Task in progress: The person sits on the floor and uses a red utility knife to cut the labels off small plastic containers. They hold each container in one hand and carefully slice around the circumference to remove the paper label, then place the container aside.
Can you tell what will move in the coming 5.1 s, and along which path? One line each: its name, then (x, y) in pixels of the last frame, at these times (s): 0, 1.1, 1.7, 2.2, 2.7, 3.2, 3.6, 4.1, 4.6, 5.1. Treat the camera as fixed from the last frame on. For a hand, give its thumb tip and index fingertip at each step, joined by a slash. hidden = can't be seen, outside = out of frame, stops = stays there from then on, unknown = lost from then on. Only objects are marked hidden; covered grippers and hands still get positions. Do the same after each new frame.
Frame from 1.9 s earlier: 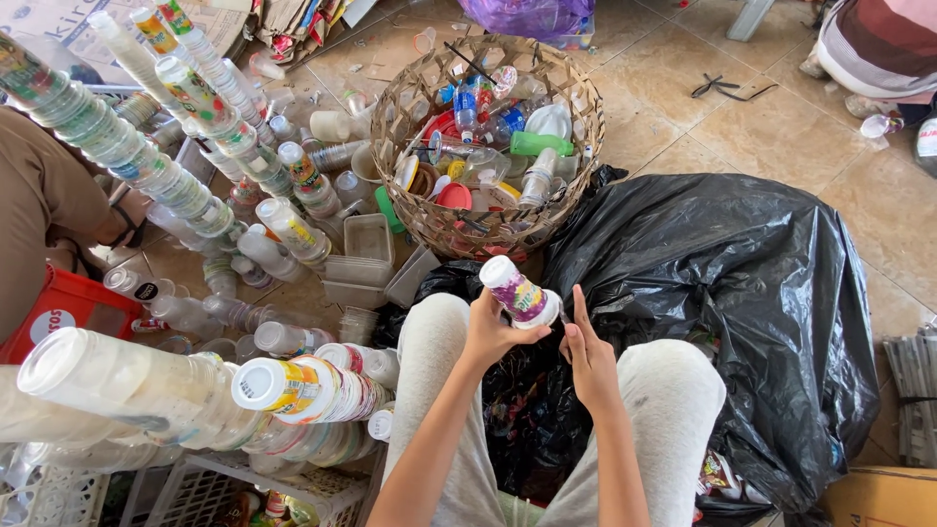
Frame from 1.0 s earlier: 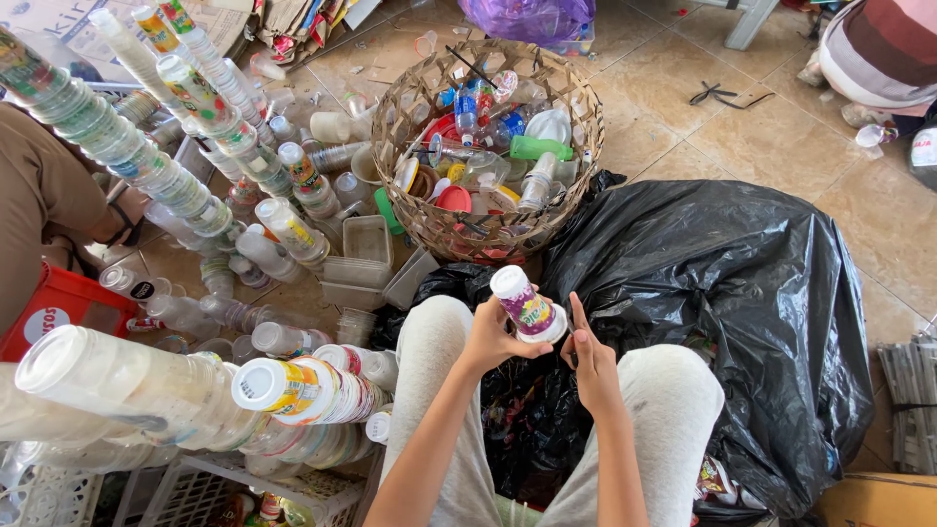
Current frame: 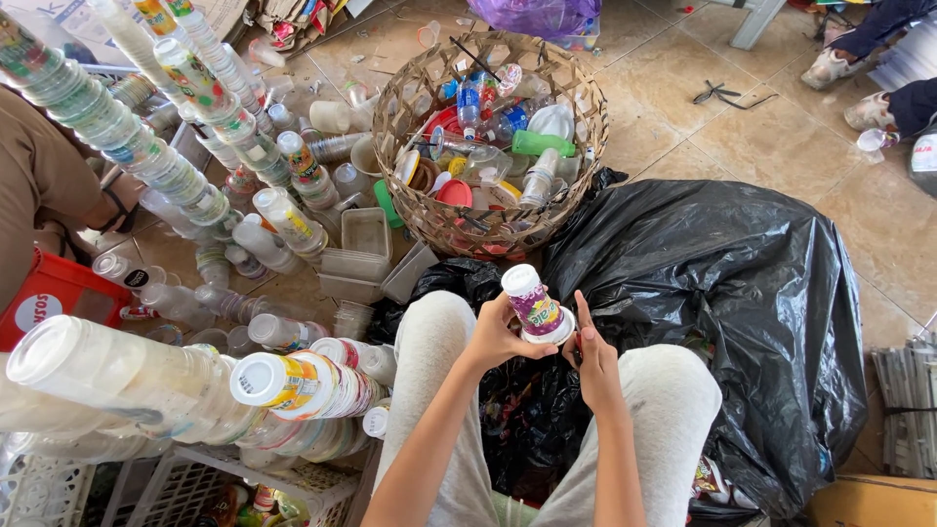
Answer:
small white cup with purple label: (536, 306) (538, 298) (536, 301) (531, 291) (498, 276) (515, 283) (517, 284) (521, 283) (518, 284) (528, 293)
red utility knife: (577, 343) (585, 356) (584, 358) (582, 355) (558, 318) (553, 321) (558, 320) (561, 315) (559, 319) (567, 323)
left hand: (557, 357)/(543, 295) (549, 336)/(542, 287) (551, 345)/(536, 286) (552, 343)/(536, 281) (543, 315)/(504, 266) (554, 332)/(518, 281) (555, 323)/(520, 280) (559, 321)/(526, 286) (555, 327)/(523, 289) (561, 340)/(535, 298)
right hand: (591, 327)/(580, 294) (563, 326)/(566, 335) (561, 329)/(566, 338) (562, 329)/(558, 330) (565, 321)/(545, 323) (558, 326)/(541, 330) (557, 323)/(546, 328) (561, 322)/(552, 324) (568, 324)/(553, 337) (574, 321)/(559, 339)

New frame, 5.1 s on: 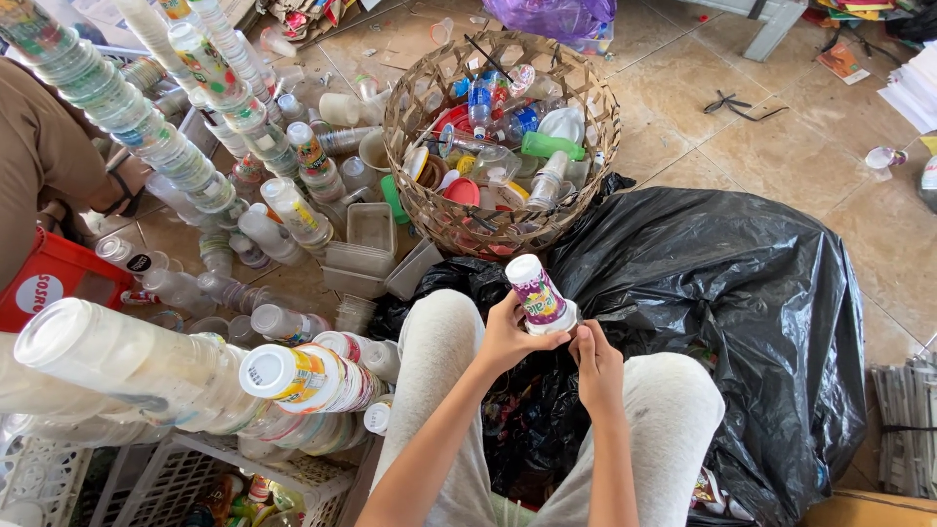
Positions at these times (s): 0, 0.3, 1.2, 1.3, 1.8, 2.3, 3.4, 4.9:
red utility knife: (577, 328) (571, 333) (575, 335) (576, 335) (579, 337) (589, 342) (594, 352) (571, 341)
left hand: (570, 344)/(545, 301) (565, 340)/(540, 299) (564, 344)/(541, 301) (568, 348)/(546, 303) (569, 346)/(546, 303) (576, 360)/(558, 311) (557, 338)/(544, 294) (561, 336)/(521, 268)
right hand: (584, 326)/(568, 344) (580, 329)/(565, 347) (585, 325)/(565, 350) (586, 324)/(567, 350) (590, 324)/(570, 345) (608, 325)/(577, 333) (569, 334)/(564, 333) (571, 345)/(581, 301)

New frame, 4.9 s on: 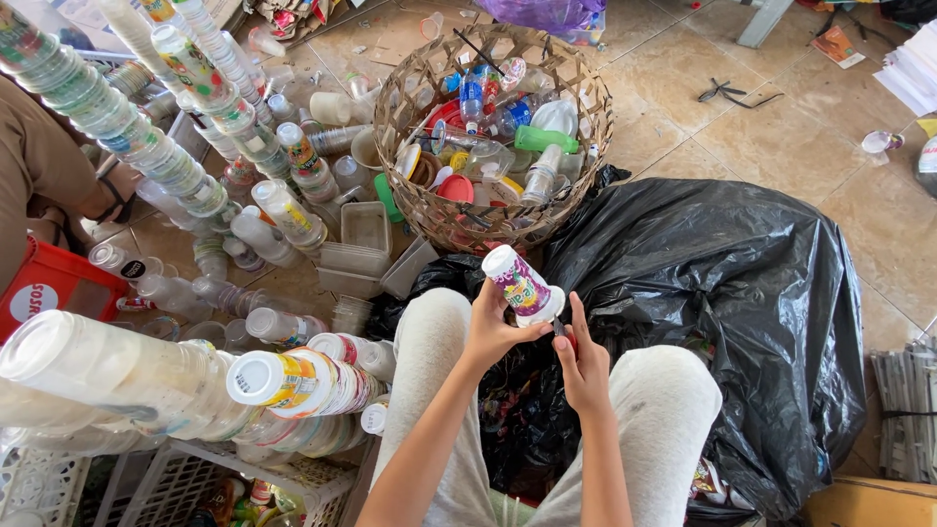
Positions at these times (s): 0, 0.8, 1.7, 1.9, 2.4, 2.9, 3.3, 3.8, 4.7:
small white cup with purple label: (523, 285) (523, 293) (438, 358) (412, 389) (361, 424) (368, 420) (385, 423) (386, 414) (401, 400)
red utility knife: (564, 335) (592, 325) (566, 353) (570, 342) (533, 353) (483, 383) (480, 382) (483, 387) (672, 379)
left hand: (554, 331)/(513, 263) (551, 338)/(525, 276) (470, 372)/(429, 329) (439, 398)/(404, 364) (388, 425)/(350, 402) (391, 422)/(358, 401) (406, 433)/(377, 404) (405, 431)/(382, 397) (409, 434)/(391, 435)
right hand: (563, 339)/(573, 296) (604, 318)/(599, 286) (556, 330)/(541, 313) (558, 315)/(544, 301) (510, 345)/(497, 334) (457, 390)/(441, 384) (457, 392)/(440, 387) (457, 394)/(442, 393) (646, 360)/(635, 341)

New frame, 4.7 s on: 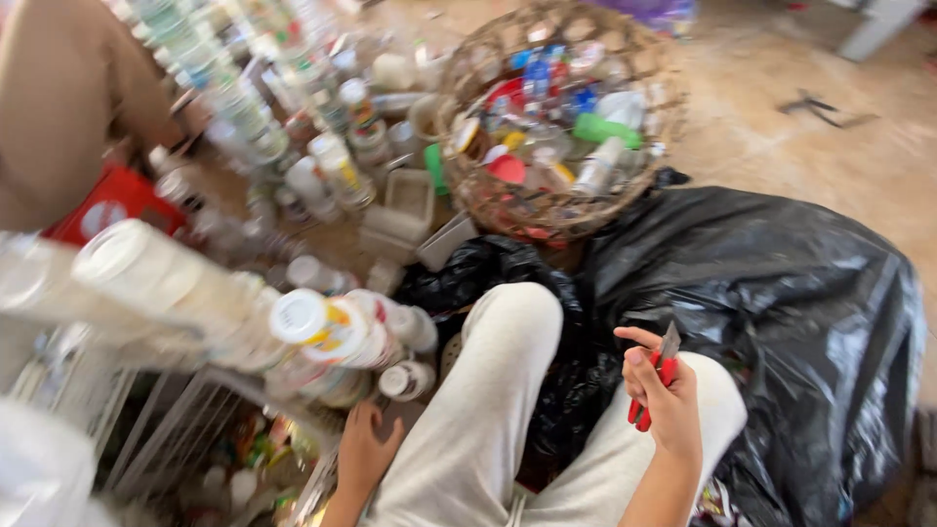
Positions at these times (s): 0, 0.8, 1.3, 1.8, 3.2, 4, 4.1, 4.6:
red utility knife: (657, 375) (687, 425) (683, 423) (691, 418) (675, 353) (634, 349) (628, 345) (623, 347)
wide white tub with brown label: hidden (651, 427) (661, 409) (660, 400) (588, 316) (543, 286) (534, 281) (527, 285)
left hand: (396, 422)/(378, 424) (724, 376)/(721, 334) (702, 368)/(711, 349) (694, 361)/(708, 362) (560, 316)/(587, 300) (514, 282)/(550, 269) (501, 290)/(537, 263) (498, 284)/(539, 254)
right hand: (632, 355)/(621, 335) (664, 408)/(676, 426) (640, 408)/(659, 434) (675, 410)/(688, 424) (620, 339)/(646, 326) (594, 329)/(608, 298) (574, 328)/(598, 300) (569, 329)/(586, 305)

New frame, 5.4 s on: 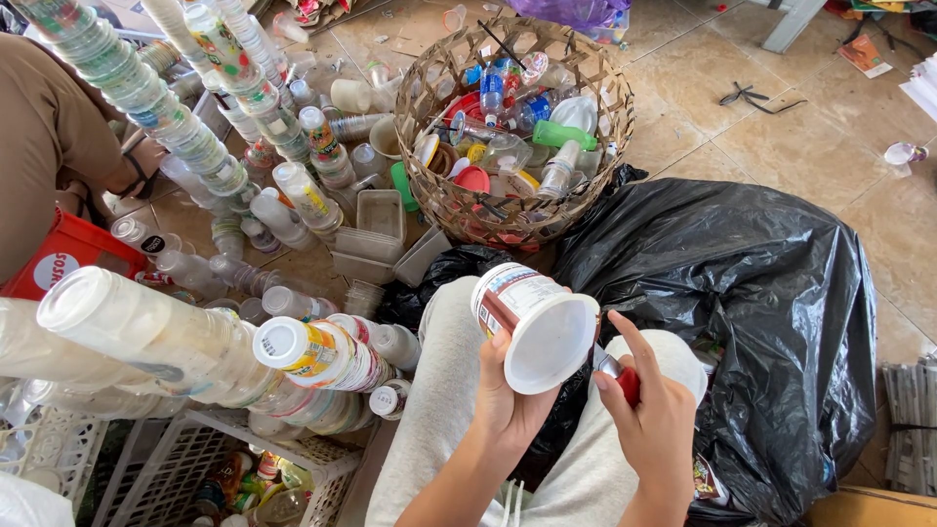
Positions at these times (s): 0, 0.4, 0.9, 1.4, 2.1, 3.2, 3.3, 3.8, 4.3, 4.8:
red utility knife: (621, 379) (616, 386) (635, 360) (667, 367) (637, 425) (671, 425) (672, 429) (681, 415) (698, 403) (673, 396)
wide white tub with brown label: (533, 324) (531, 326) (519, 342) (492, 341) (525, 332) (612, 317) (617, 319) (603, 324) (629, 311) (603, 303)
left hand: (504, 338)/(539, 295) (500, 336)/(531, 304) (498, 379)/(536, 311) (453, 343)/(546, 279) (483, 330)/(574, 289) (583, 379)/(580, 360) (587, 385)/(589, 379) (599, 378)/(590, 386) (577, 351)/(570, 311) (593, 372)/(597, 340)
right hand: (588, 371)/(620, 317) (583, 382)/(599, 334) (617, 353)/(621, 322) (657, 358)/(651, 335) (674, 438)/(592, 369) (645, 370)/(656, 379) (645, 371)/(657, 386) (629, 379)/(655, 366) (674, 371)/(690, 357) (640, 368)/(652, 343)

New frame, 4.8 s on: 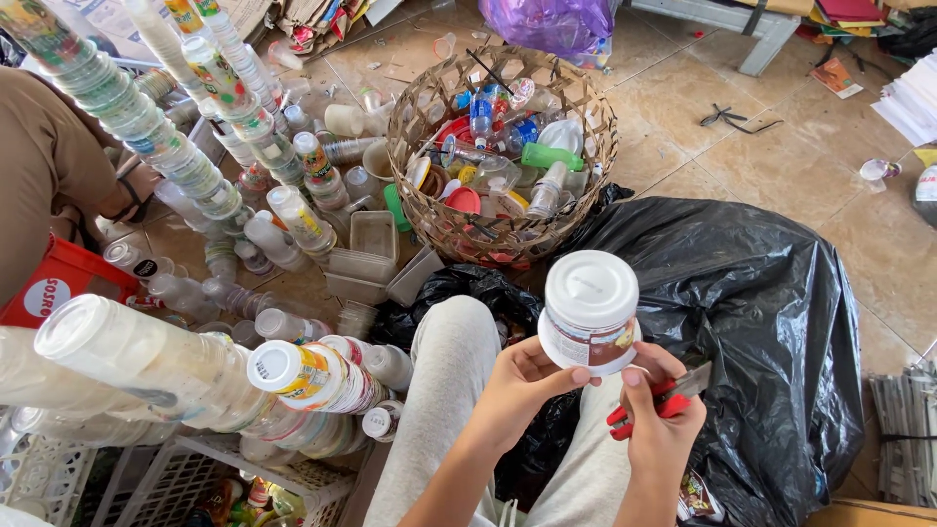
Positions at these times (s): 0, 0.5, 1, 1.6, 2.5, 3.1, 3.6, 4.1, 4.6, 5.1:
red utility knife: (660, 401) (613, 381) (619, 389) (628, 382) (630, 394) (630, 390) (622, 381) (615, 382) (613, 380) (605, 371)
wide white tub with brown label: (590, 312) (561, 315) (564, 331) (568, 341) (580, 326) (578, 327) (571, 321) (566, 319) (562, 316) (551, 311)
left hand: (582, 378)/(586, 347) (580, 376)/(567, 334) (583, 388)/(562, 351) (590, 398)/(568, 364) (600, 389)/(591, 354) (602, 387)/(593, 351) (594, 379)/(590, 350) (587, 378)/(579, 340) (579, 378)/(573, 344) (572, 367)/(571, 340)
right hand: (627, 374)/(639, 350) (602, 380)/(601, 358) (602, 382)/(605, 368) (617, 378)/(615, 372) (620, 398)/(615, 369) (620, 390)/(618, 365) (615, 383)/(606, 371) (606, 382)/(602, 363) (611, 388)/(602, 373) (597, 372)/(588, 364)

